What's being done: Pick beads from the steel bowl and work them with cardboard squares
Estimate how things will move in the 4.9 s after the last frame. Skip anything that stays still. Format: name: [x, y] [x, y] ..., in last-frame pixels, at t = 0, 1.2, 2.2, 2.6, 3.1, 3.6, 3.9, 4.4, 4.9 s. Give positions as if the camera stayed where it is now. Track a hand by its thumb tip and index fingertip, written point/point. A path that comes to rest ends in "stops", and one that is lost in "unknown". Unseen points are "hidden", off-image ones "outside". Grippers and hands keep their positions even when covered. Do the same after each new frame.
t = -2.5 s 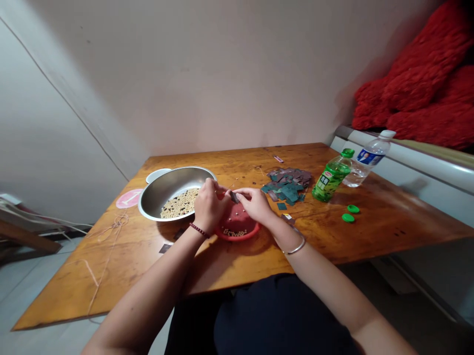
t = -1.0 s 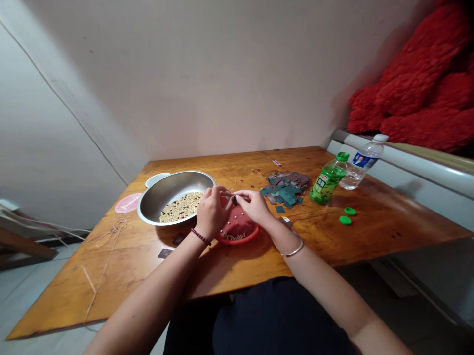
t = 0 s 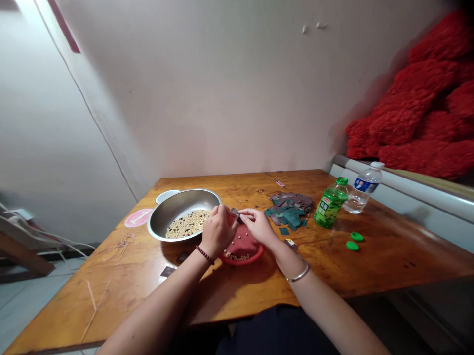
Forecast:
left hand: [235, 218]/[229, 216] [237, 219]/[232, 216] [231, 216]/[230, 214] [238, 229]/[239, 229] [239, 237]/[245, 242] [240, 237]/[237, 244] [241, 237]/[238, 244] [240, 239]/[236, 244] [238, 223]/[241, 223]
right hand: [239, 216]/[236, 214] [241, 217]/[235, 214] [249, 212]/[244, 209] stops

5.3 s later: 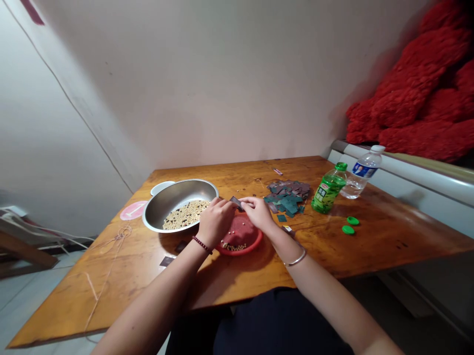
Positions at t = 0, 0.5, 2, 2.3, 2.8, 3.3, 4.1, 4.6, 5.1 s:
left hand: [234, 209]/[235, 211] [234, 209]/[234, 212] [234, 210]/[232, 201] [234, 209]/[230, 205] [235, 209]/[228, 205] stops
right hand: [241, 203]/[236, 201] [240, 204]/[235, 203] [240, 205]/[232, 202] [239, 205]/[232, 202] [240, 204]/[237, 195] [241, 203]/[241, 191] [236, 204]/[234, 202] [237, 203]/[232, 200] [237, 202]/[231, 198]

